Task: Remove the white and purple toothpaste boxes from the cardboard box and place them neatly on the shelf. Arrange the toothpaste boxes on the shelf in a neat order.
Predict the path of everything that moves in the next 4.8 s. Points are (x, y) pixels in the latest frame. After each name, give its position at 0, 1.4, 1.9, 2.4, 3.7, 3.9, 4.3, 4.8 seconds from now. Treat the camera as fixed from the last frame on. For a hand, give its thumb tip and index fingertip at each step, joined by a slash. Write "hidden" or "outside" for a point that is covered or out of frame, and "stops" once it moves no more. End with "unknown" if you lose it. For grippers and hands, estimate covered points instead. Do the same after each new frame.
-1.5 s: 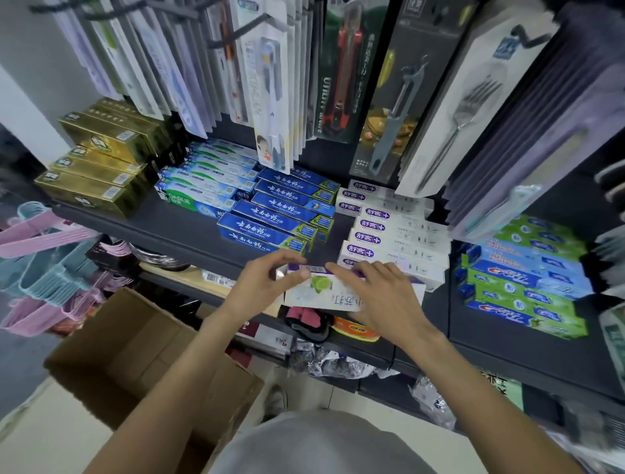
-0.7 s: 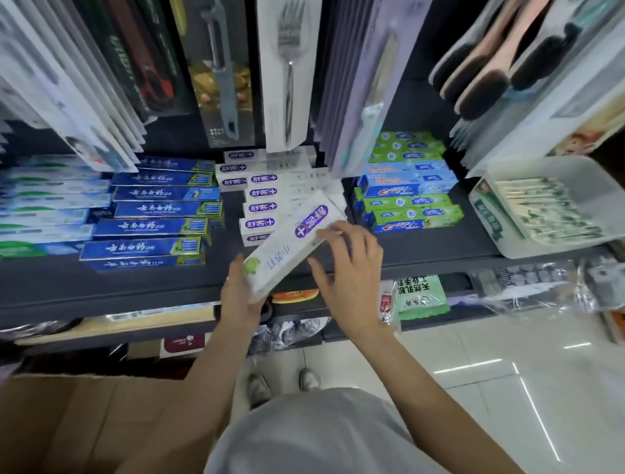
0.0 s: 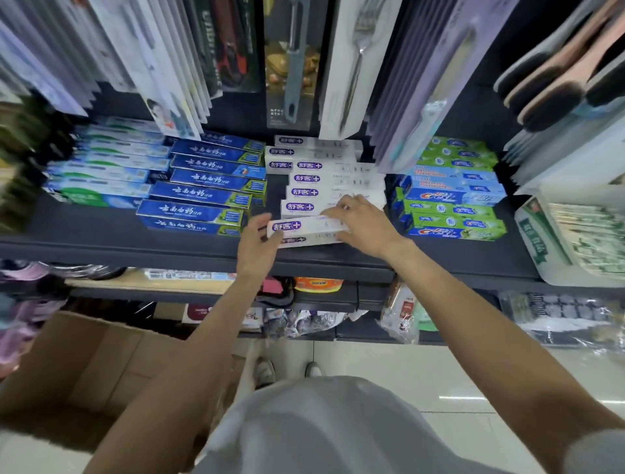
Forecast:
stack of green and blue toothpaste boxes: (451, 189) (467, 185) (461, 185) (458, 185) (446, 185) (449, 185) (460, 185) (458, 185)
left hand: (279, 229)/(269, 212) (442, 239)/(416, 181) (438, 232)/(410, 176) (456, 198)/(426, 151) (450, 196)/(415, 144) (449, 197)/(416, 146) (456, 224)/(415, 177) (443, 228)/(411, 176)
right hand: (337, 232)/(324, 209) (482, 223)/(503, 190) (468, 217)/(493, 182) (482, 167)/(499, 145) (459, 160)/(471, 144) (474, 163)/(488, 148) (476, 210)/(507, 185) (475, 198)/(501, 177)

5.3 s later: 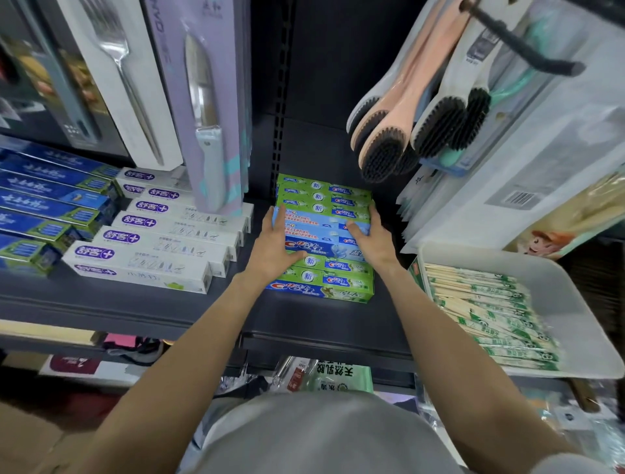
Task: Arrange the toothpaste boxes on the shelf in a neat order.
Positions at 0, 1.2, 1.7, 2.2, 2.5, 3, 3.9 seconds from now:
white and purple toothpaste box: (134, 260) (134, 260) (134, 260) (134, 260) (134, 260) (134, 260) (159, 262)
left hand: (306, 251)/(281, 201) (299, 249)/(277, 201) (300, 286)/(265, 232) (295, 286)/(282, 237) (294, 285)/(282, 235) (288, 294)/(278, 258) (134, 272)/(135, 225)
right hand: (346, 221)/(370, 204) (346, 218)/(371, 204) (344, 283)/(368, 251) (338, 279)/(363, 249) (342, 269)/(362, 244) (352, 278)/(388, 246) (184, 245)/(222, 223)

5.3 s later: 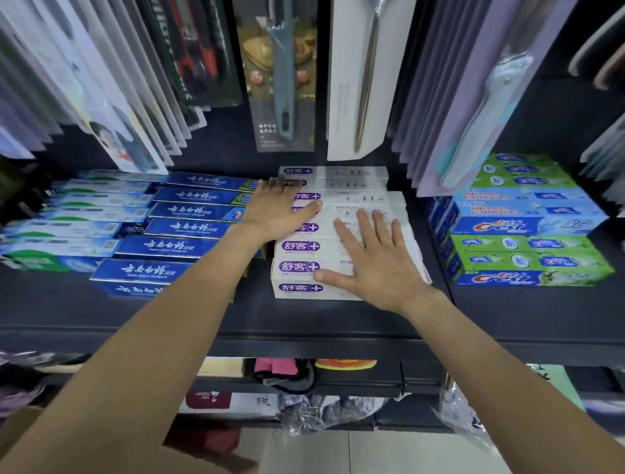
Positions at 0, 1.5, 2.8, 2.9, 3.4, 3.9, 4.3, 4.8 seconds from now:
white and purple toothpaste box: (342, 268) (358, 268) stops
stack of white and purple toothpaste boxes: (344, 220) (358, 221) stops
stack of dark blue toothpaste boxes: (181, 230) (181, 230) (181, 230) (181, 230) (198, 236) (211, 238) (219, 237) (228, 228)
left hand: (318, 202)/(299, 179) (326, 178)/(314, 166) (304, 236)/(281, 217) (290, 272)/(275, 233) (152, 300)/(119, 243) (174, 285)/(140, 245) (192, 283)/(153, 238) (201, 265)/(163, 233)
right hand: (318, 276)/(337, 216) (334, 285)/(353, 215) (397, 268)/(401, 245) (386, 289)/(379, 271) (228, 245)/(235, 214) (204, 228)/(225, 197) (202, 219)/(211, 190) (221, 227)/(236, 197)

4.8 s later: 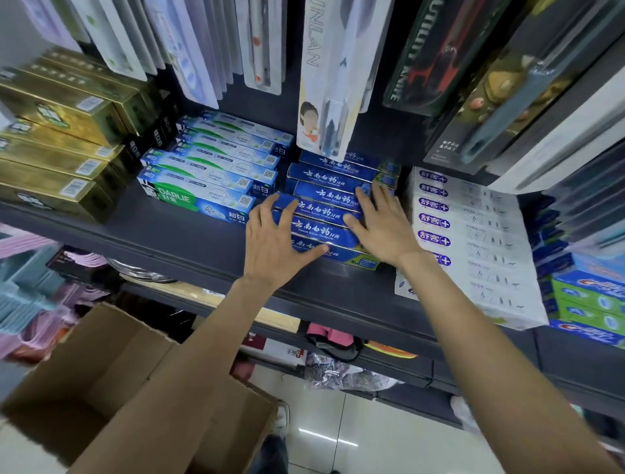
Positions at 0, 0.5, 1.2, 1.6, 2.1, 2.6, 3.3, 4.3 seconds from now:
stack of dark blue toothpaste boxes: (334, 207) (341, 198) (338, 200) (339, 201) (340, 199) (339, 200) (342, 200) (346, 201)
left hand: (326, 244)/(290, 201) (326, 201)/(304, 169) (306, 231)/(290, 190) (316, 245)/(293, 182) (314, 247)/(293, 180) (323, 249)/(298, 173) (332, 199)/(300, 162) (181, 173)/(154, 147)
right hand: (346, 212)/(360, 184) (356, 218)/(377, 196) (349, 256)/(359, 219) (364, 252)/(365, 215) (358, 236)/(371, 210) (344, 209)/(366, 183) (344, 209)/(366, 183) (226, 170)/(249, 149)

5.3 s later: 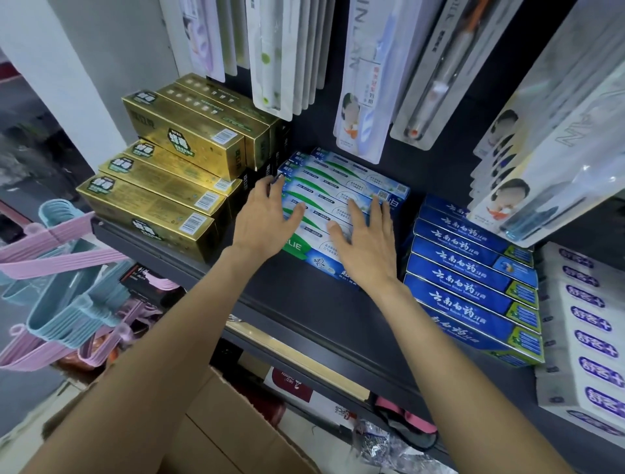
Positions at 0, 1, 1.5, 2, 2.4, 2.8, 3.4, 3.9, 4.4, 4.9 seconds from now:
stack of light blue Darlie toothpaste boxes: (332, 208) (336, 210) (345, 209) (341, 206) (337, 209) (337, 208) (336, 202) (336, 200) (337, 209) (337, 209)
stack of gold toothpaste boxes: (181, 161) (181, 161) (181, 161) (181, 161) (181, 161) (181, 161) (181, 161) (181, 161) (196, 165) (194, 163)
left hand: (302, 200)/(279, 171) (329, 186)/(310, 154) (344, 221)/(337, 181) (305, 247)/(314, 190) (305, 249)/(309, 188) (305, 249)/(308, 189) (310, 246)/(310, 193) (242, 239)/(254, 210) (158, 218)/(127, 192) (132, 240)/(136, 188)
right hand: (334, 219)/(354, 196) (341, 214)/(364, 190) (338, 217)/(365, 183) (330, 252)/(355, 202) (358, 194)/(388, 179) (356, 196)/(388, 179) (322, 244)/(341, 203) (312, 245)/(321, 207) (181, 260)/(180, 215) (191, 257)/(183, 215)

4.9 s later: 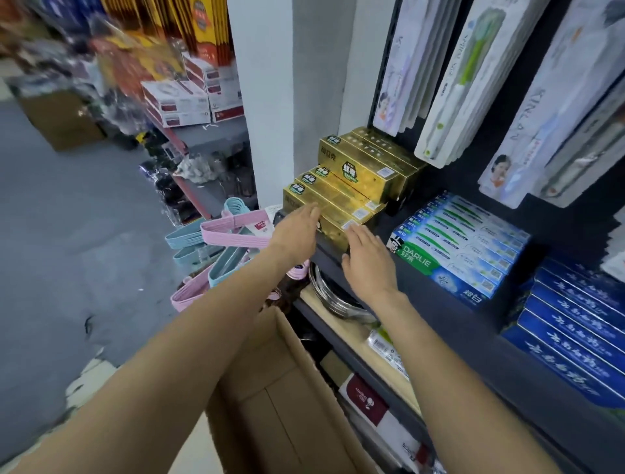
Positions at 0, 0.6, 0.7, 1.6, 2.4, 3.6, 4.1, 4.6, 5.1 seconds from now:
stack of gold toothpaste boxes: (344, 188) (344, 184) (346, 184) (352, 189) (358, 193) (364, 192) (360, 190) stops
left hand: (310, 229)/(321, 197) (291, 215)/(293, 175) (286, 208)/(287, 166) (318, 151)/(325, 144) (343, 162)/(353, 127) (361, 165)/(382, 141) (354, 164)/(374, 137) (348, 148)/(348, 123) (341, 166)/(351, 159)
right hand: (347, 250)/(347, 220) (343, 223)/(364, 213) (343, 219)/(374, 209) (352, 190)/(395, 192) (366, 177)/(408, 165) (418, 201)/(443, 182) (413, 195)/(435, 172) (400, 208)/(429, 189) (393, 211)/(415, 192)

